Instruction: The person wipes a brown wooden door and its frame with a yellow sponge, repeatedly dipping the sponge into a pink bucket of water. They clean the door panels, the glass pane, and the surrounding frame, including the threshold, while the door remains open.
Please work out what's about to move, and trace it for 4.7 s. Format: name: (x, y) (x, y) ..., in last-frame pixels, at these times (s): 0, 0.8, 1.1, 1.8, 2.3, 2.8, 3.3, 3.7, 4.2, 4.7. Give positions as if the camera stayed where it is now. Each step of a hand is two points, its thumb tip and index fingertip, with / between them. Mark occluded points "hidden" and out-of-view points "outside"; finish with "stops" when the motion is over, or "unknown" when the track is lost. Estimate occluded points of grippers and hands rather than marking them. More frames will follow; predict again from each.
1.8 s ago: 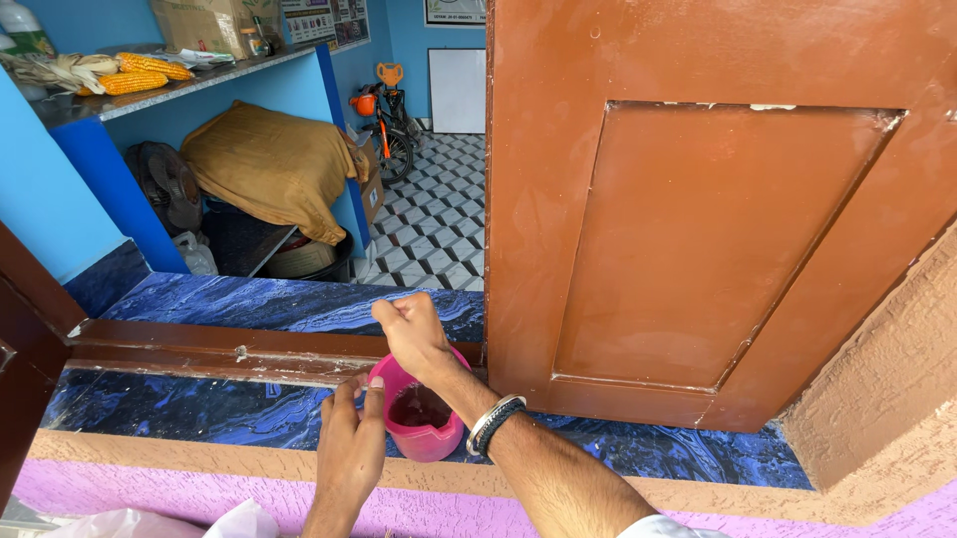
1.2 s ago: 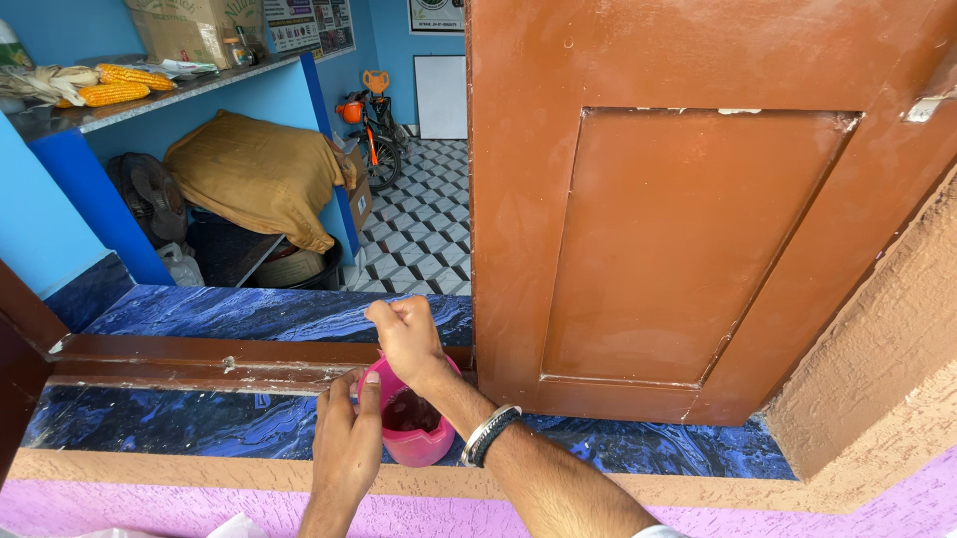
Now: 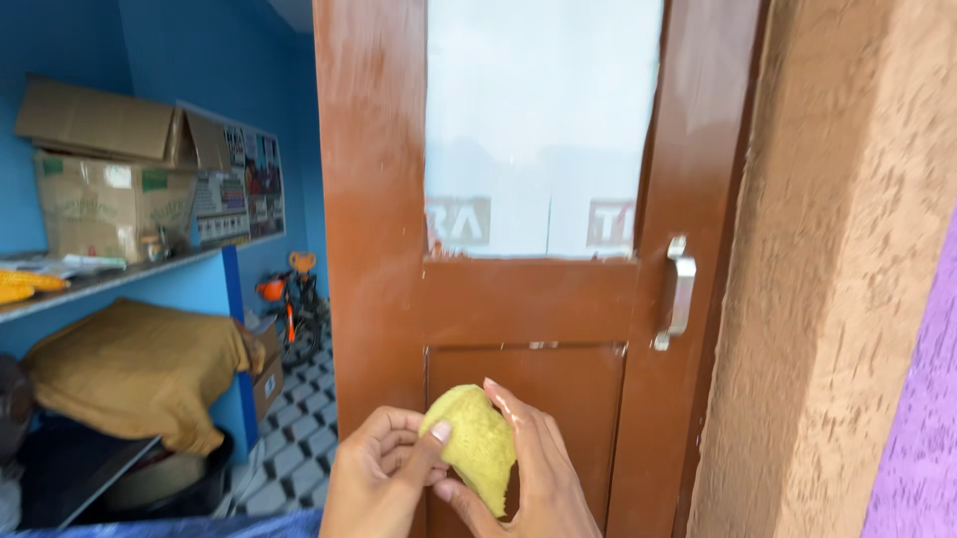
yellow sponge: (473, 441) (451, 333) (367, 267) (361, 113) (331, 23) (340, 15) (340, 5) outside outside outside
left hand: (442, 427)/(434, 431) (369, 213)/(374, 203) (311, 159)/(336, 144) outside outside outside outside outside outside outside
right hand: (455, 479)/(488, 393) (477, 349)/(457, 308) (400, 292)/(373, 249) (407, 129)/(375, 117) (376, 32)/(346, 25) (379, 16)/(346, 13) (388, 13)/(346, 1) outside outside outside

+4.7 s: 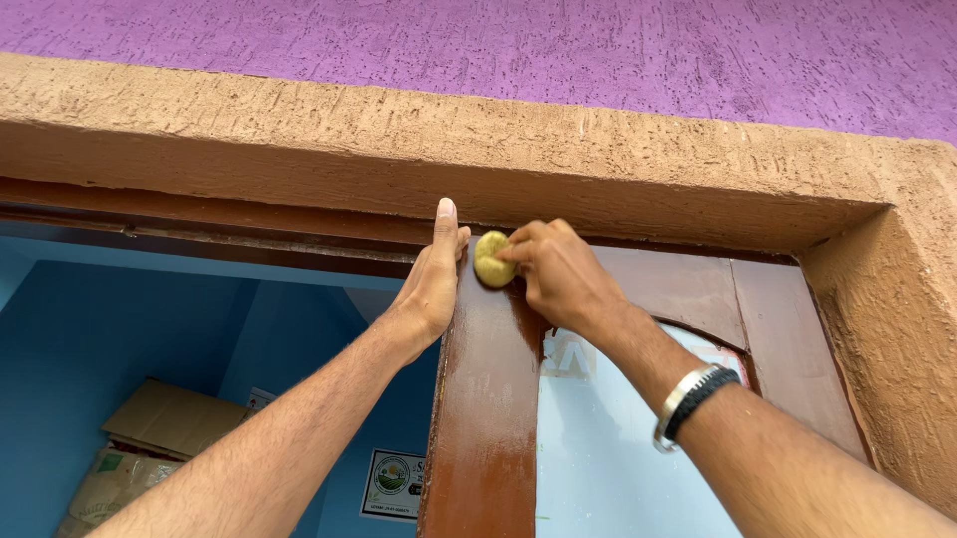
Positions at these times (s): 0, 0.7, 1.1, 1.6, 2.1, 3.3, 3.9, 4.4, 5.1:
yellow sponge: (493, 259) (475, 233) (529, 238) (522, 246) (531, 263) (628, 294) (698, 333) (757, 381) (738, 262)
left hand: (442, 209)/(458, 233) (449, 212)/(477, 232) (490, 234)/(475, 230) (509, 253)/(468, 230) (530, 287)/(493, 236) (530, 289)/(491, 235) (541, 292)/(516, 232) (554, 293)/(523, 224) (541, 286)/(526, 233)
right hand: (530, 266)/(499, 258) (502, 253)/(472, 234) (556, 244)/(529, 236) (547, 252)/(524, 245) (571, 271)/(540, 265) (670, 309)/(642, 297) (733, 354)/(720, 337) (794, 395)/(779, 378) (771, 289)/(746, 262)

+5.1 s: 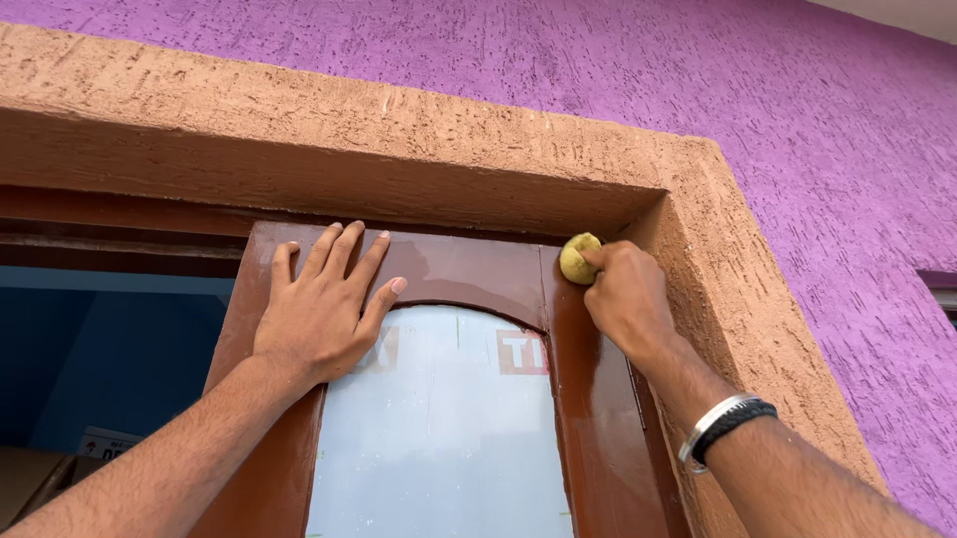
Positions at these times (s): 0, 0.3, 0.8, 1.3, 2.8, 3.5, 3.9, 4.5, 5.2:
yellow sponge: (580, 259) (576, 257) (570, 252) (495, 284) hidden (538, 245) (611, 253) (702, 303) outside
left hand: (391, 293)/(378, 240) (397, 285)/(380, 237) (397, 283)/(380, 237) (401, 278)/(376, 230) (352, 246)/(319, 203) (393, 285)/(382, 236) (395, 290)/(384, 239) (664, 362)/(627, 295) (692, 468)/(635, 403)
right hand: (606, 280)/(587, 258) (608, 272)/(585, 252) (599, 265)/(580, 246) (529, 285)/(505, 281) (345, 239)/(351, 239) (551, 252)/(552, 245) (619, 267)/(621, 255) (707, 315)/(710, 300) outside/(733, 537)

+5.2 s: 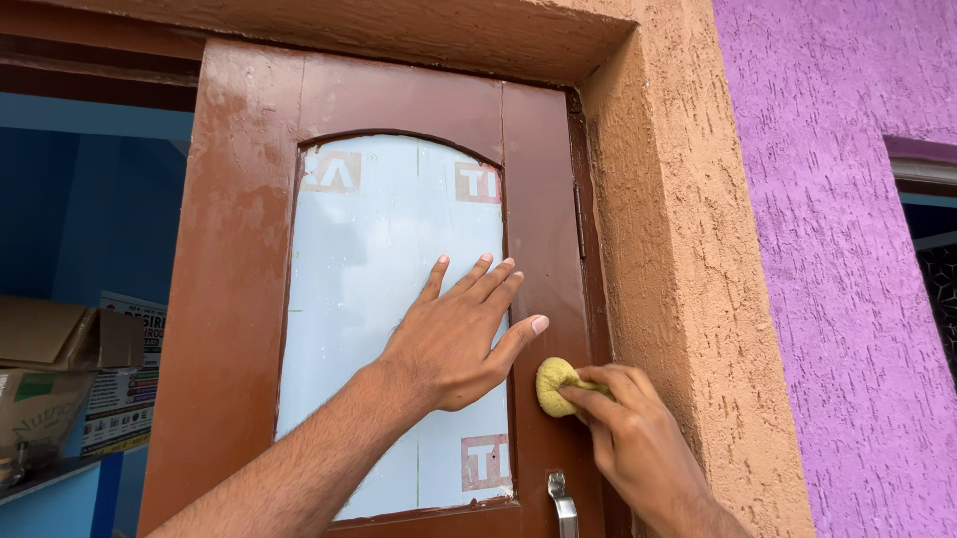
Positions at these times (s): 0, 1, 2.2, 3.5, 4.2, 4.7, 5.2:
yellow sponge: (558, 387) (514, 269) (589, 434) outside outside outside outside
left hand: (533, 324)/(506, 278) (544, 225)/(507, 180) (595, 491)/(549, 416) outside outside outside outside
right hand: (593, 411)/(568, 382) (556, 278)/(531, 275) (591, 462)/(594, 429) outside outside outside outside

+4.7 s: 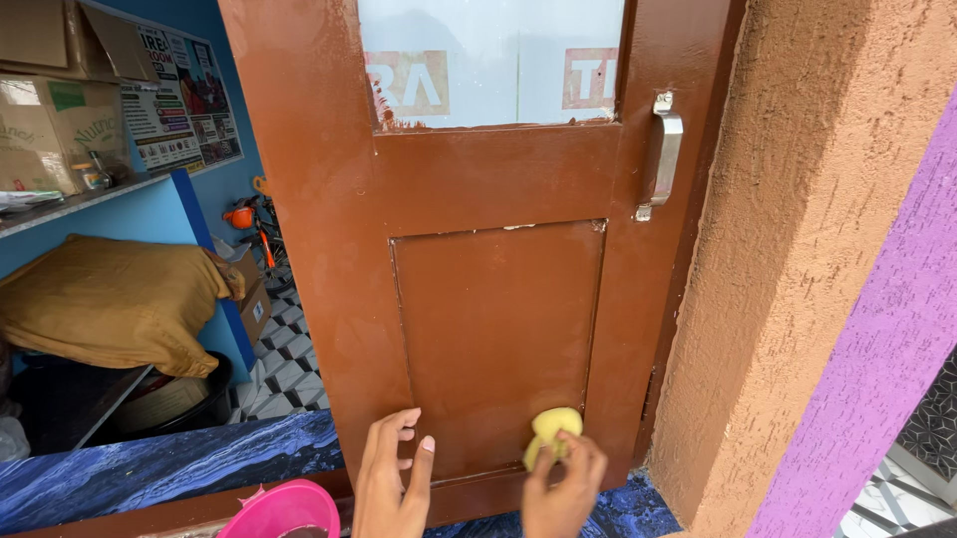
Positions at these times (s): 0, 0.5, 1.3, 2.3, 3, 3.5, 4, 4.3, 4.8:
yellow sponge: (553, 433) (532, 417) (556, 380) (449, 463) (377, 523) (374, 532) outside outside outside
small pink plastic bucket: (281, 517) (281, 517) (281, 517) (281, 517) outside outside outside outside outside
left hand: (426, 444)/(416, 412) (421, 445)/(411, 414) (405, 411)/(399, 392) (381, 426)/(369, 403) outside outside outside outside/(366, 536) outside
right hand: (549, 448)/(560, 434) (532, 432)/(544, 416) (554, 390)/(568, 374) (470, 458)/(452, 437) (396, 500)/(383, 484) (386, 517)/(379, 494) outside/(441, 512) outside/(436, 517) outside

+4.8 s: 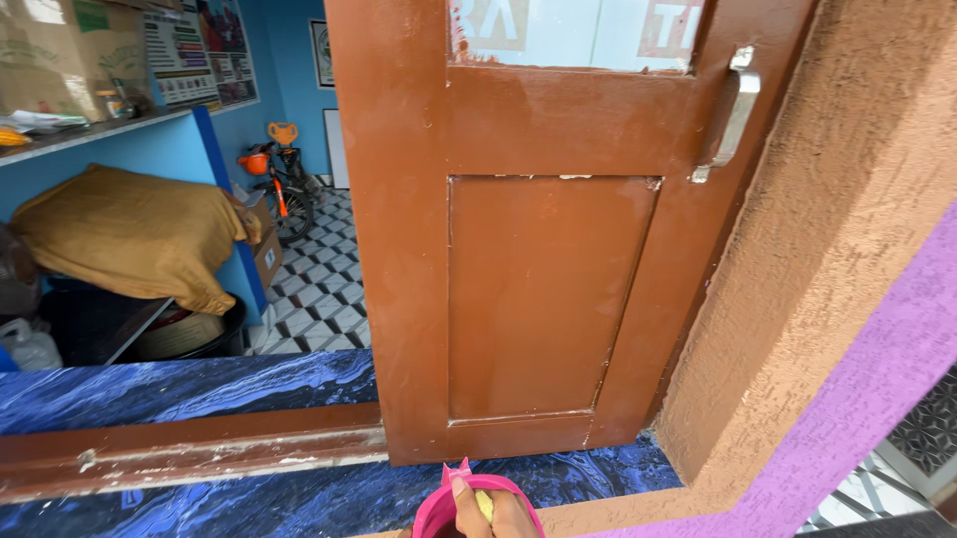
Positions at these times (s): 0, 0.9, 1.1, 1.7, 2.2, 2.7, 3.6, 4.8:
yellow sponge: (483, 505) (367, 523) (379, 483) (343, 457) (288, 436) (319, 436) (342, 404) (110, 438)
small pink plastic bucket: (456, 511) outside outside (79, 494) outside outside stops
left hand: (435, 511)/(421, 477) outside outside outside/(38, 507) outside outside outside outside
right hand: (462, 485)/(459, 489) outside/(360, 480) (371, 486)/(386, 443) (330, 443)/(344, 429) (261, 447)/(300, 414) (304, 449)/(323, 423) (336, 418)/(355, 395) (129, 446)/(108, 444)

